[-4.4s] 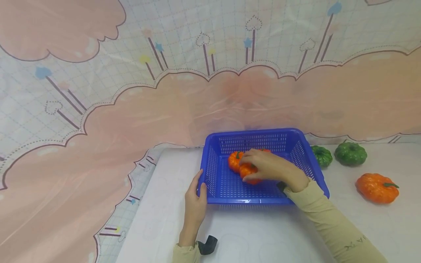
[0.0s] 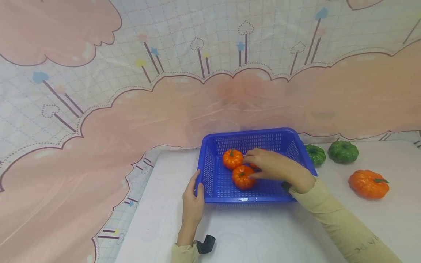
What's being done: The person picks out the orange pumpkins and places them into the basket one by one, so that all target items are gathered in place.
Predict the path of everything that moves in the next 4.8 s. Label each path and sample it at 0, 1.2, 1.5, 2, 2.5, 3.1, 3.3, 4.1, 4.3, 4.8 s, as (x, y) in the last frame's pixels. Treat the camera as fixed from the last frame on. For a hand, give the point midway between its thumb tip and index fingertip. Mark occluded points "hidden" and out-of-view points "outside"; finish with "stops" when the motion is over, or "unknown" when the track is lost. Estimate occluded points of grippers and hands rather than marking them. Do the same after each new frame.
right hand: (242, 171) (259, 170) (263, 170) (275, 170) (286, 170) (297, 172) (300, 173) (312, 171) (316, 171) (328, 175)

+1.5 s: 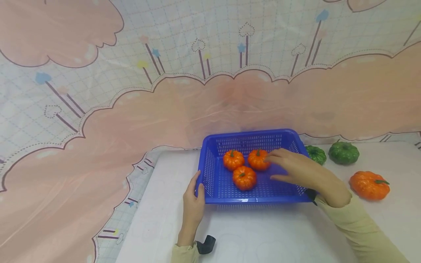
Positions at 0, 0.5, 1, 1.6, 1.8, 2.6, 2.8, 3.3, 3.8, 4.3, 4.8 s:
right hand: (263, 171) (275, 171) (286, 171) (297, 173) (300, 173) (313, 172) (317, 172) (328, 176) (338, 177) (346, 179) (351, 182)

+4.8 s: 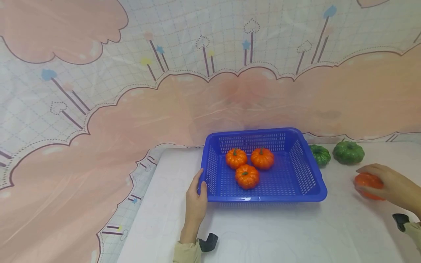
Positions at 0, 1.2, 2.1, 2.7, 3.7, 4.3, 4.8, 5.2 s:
large orange pumpkin with long stem: (374, 186) (372, 183) (367, 182) (360, 179) (347, 176) (340, 174) (336, 173) (332, 171)
right hand: (355, 182) (357, 184) (351, 184) (342, 180) (330, 178) (321, 176) (319, 174) (315, 171)

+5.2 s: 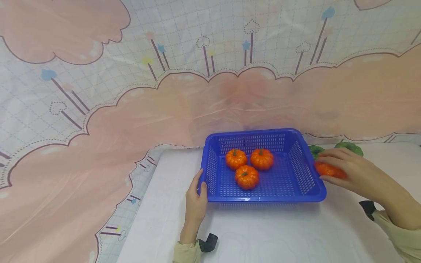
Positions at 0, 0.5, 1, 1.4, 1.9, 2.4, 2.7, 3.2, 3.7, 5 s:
large orange pumpkin with long stem: (333, 169) (324, 168) (314, 166) (306, 165) (296, 162) (285, 161) (281, 161) (276, 164) (274, 168) (272, 174)
right hand: (314, 171) (307, 171) (297, 170) (289, 169) (278, 166) (268, 164) (265, 164) (261, 167) (258, 170) (256, 178)

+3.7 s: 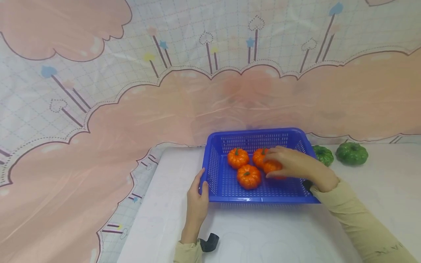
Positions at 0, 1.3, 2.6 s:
right hand: (261, 170) (258, 178) unknown

